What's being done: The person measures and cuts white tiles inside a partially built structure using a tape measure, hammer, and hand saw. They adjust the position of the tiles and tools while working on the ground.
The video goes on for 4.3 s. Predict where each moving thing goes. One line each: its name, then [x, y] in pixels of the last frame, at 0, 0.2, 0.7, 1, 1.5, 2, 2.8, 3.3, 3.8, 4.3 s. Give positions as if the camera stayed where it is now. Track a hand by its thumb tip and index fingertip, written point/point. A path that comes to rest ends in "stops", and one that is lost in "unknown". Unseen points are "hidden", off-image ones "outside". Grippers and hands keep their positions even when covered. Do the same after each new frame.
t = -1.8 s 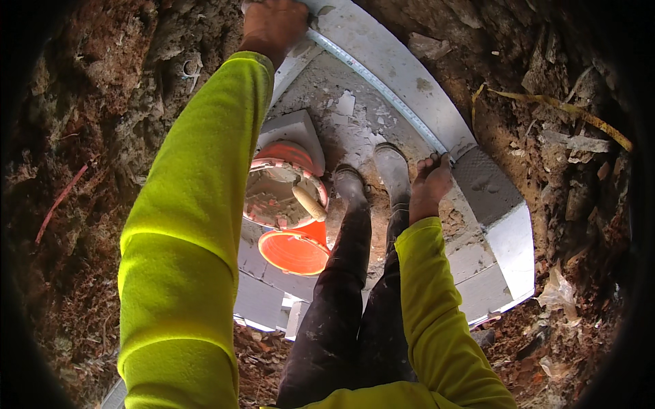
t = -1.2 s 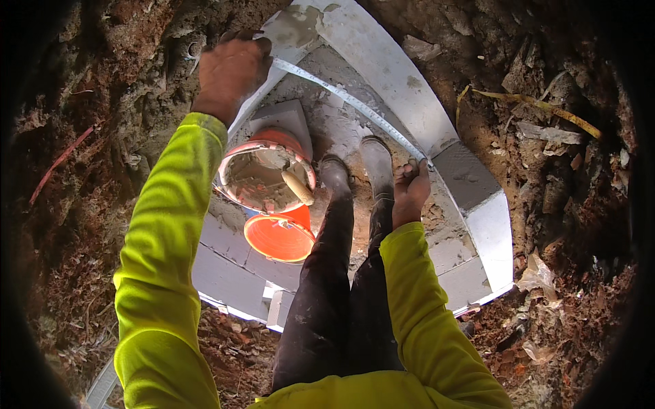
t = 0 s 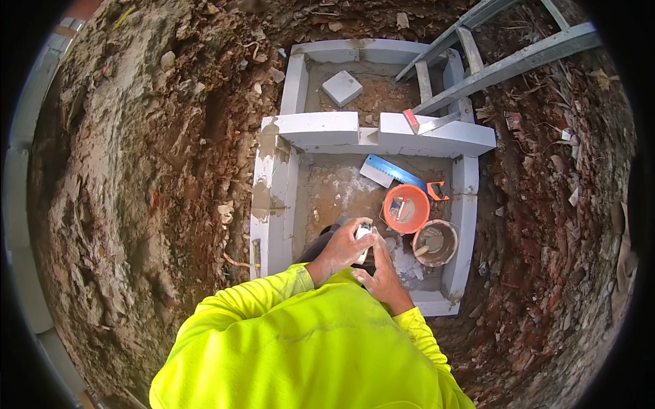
white tape measure: [362, 241] [326, 234] [247, 279] [138, 322] [72, 357] hidden hidden [43, 253] hidden hidden
large white concrete block: hidden hidden hidden hidden hidden hidden hidden hidden [48, 215] [174, 227]
left hand: [373, 240]/[371, 225] [330, 235]/[325, 209] [237, 288]/[242, 256] [130, 331]/[123, 310] [65, 364]/[57, 355] unknown
right hand: [354, 270]/[372, 234] [325, 260]/[328, 217] [300, 289]/[274, 261] [325, 229]/[310, 192] [255, 195]/[202, 151] unknown

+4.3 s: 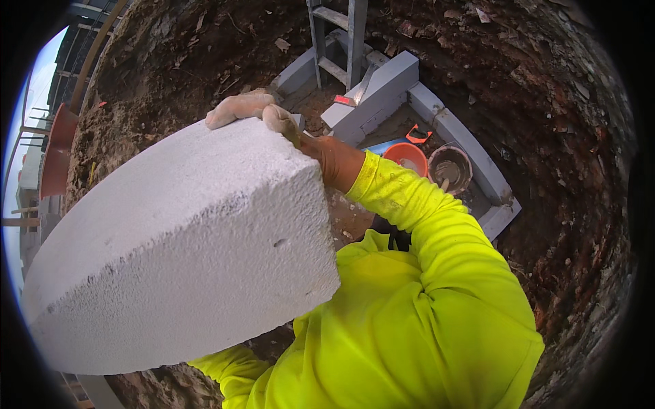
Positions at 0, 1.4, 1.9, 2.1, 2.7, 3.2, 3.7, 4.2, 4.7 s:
white tape measure: hidden [330, 240] [360, 175] [346, 179] [300, 191] [261, 202] [269, 224] [332, 245] [328, 249]
large white concrete block: [184, 251] [361, 205] [367, 219] [367, 234] [378, 228] [371, 204] [383, 180] stops
orange bucket with small tools: [405, 162] [405, 162] [405, 162] [401, 170] [355, 145] [263, 159] stops
left hand: [127, 234]/[131, 222] [324, 227]/[330, 227] [366, 176]/[361, 174] [381, 178]/[372, 177] [335, 165]/[335, 167] [251, 187]/[257, 188] [257, 207]/[267, 211] [327, 231]/[330, 236] [330, 236]/[331, 240]
right hand: [229, 201]/[204, 101] [362, 223]/[377, 192] [370, 233]/[386, 204] [374, 244]/[389, 217] [379, 235]/[395, 209] [380, 214]/[391, 183] [405, 160]/[408, 142] [400, 148]/[408, 143] [453, 158]/[454, 152]

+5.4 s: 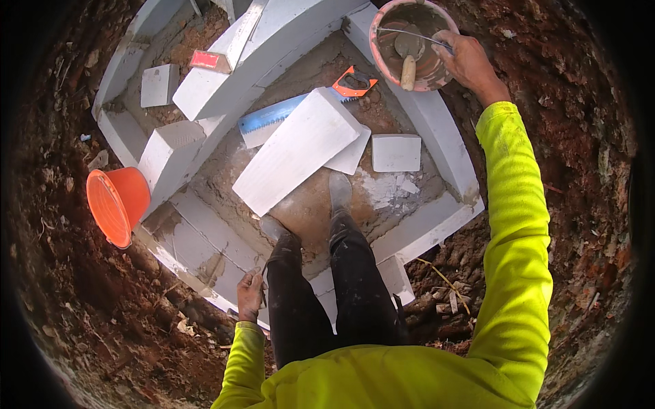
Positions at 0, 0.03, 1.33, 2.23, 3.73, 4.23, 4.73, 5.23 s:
white tape measure: [260, 289] [260, 291] [269, 240] [230, 202] [230, 197] stops
left hand: [259, 273]/[260, 268] [259, 275]/[259, 270] [264, 225]/[254, 212] [237, 196]/[239, 196] [236, 190]/[239, 189] stops
right hand: [439, 42]/[439, 33] [437, 37]/[437, 29] [267, 231]/[267, 228] [283, 150]/[289, 151] [291, 143]/[286, 138] [289, 136]/[279, 131] [287, 134]/[278, 128] [284, 130]/[276, 125]

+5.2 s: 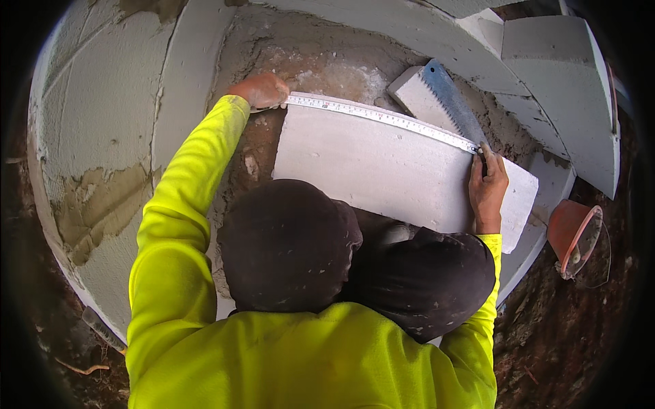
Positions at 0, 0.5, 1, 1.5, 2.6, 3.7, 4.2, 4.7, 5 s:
white tape measure: [278, 99] [277, 99] [278, 96] [276, 96] [271, 111] [261, 158] [283, 142] outside hidden
left hand: [282, 98]/[279, 104] [283, 97]/[282, 104] [283, 94]/[282, 101] [281, 95]/[283, 100] [272, 110]/[271, 116] [256, 160]/[259, 163] [275, 163]/[277, 140] unknown
right hand: [479, 157]/[482, 142] [480, 158]/[483, 141] [480, 156]/[481, 141] [479, 157]/[478, 143] [469, 177]/[467, 164] [447, 231]/[447, 216] [507, 222]/[516, 208] [606, 166]/[623, 154] [564, 183]/[566, 178]

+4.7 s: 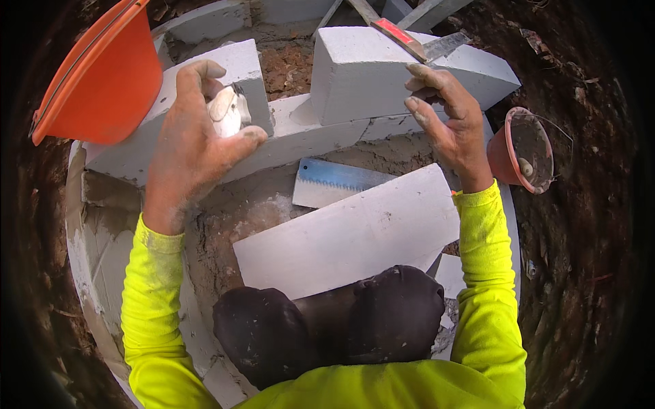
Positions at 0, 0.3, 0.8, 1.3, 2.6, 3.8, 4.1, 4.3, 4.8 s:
white tape measure: [227, 110] [188, 56] [188, 67] stops
large white concrete block: [348, 232] [348, 232] [348, 232] [350, 231] [348, 243] [366, 237] stops
blue hand saw with orange handle: [350, 177] [350, 177] [332, 177] [357, 172] [398, 271] [351, 286] [355, 283] [353, 284] [350, 279]
left hand: [246, 138]/[216, 74] [204, 42]/[187, 14] [303, 199]/[309, 167] [292, 241]/[294, 214] [313, 264]/[296, 246] [335, 201]/[325, 196] [337, 198]/[327, 194] [335, 198]/[326, 193] [336, 203]/[324, 193]
right hand: [408, 108]/[410, 75] [449, 140]/[451, 133] [435, 192]/[443, 179] [449, 168]/[456, 157] [455, 386]/[464, 373] [395, 376]/[399, 366] [398, 372]/[404, 361] stops

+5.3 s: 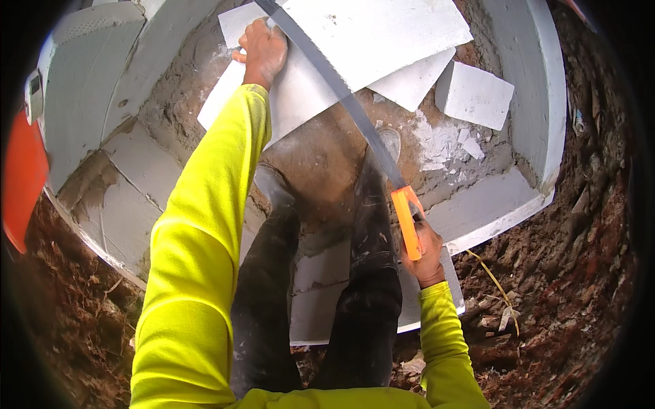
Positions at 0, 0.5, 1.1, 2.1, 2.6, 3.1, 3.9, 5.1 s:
blue hand saw with orange handle: [356, 112] [331, 80] [340, 87] [351, 103] [370, 141] [346, 98] [374, 150] [369, 112]
left hand: [281, 25]/[267, 19] [280, 29]/[267, 25] [276, 26]/[262, 23] [274, 23]/[260, 19] [270, 27]/[257, 21] [276, 25]/[263, 18] [257, 31]/[248, 26] [256, 25]/[250, 26]
right hand: [400, 227]/[406, 221] [381, 202]/[388, 196] [396, 211]/[399, 204] [400, 226]/[406, 217] [410, 242]/[414, 233] [405, 216]/[403, 205] [414, 244]/[416, 232] [415, 217]/[417, 206]

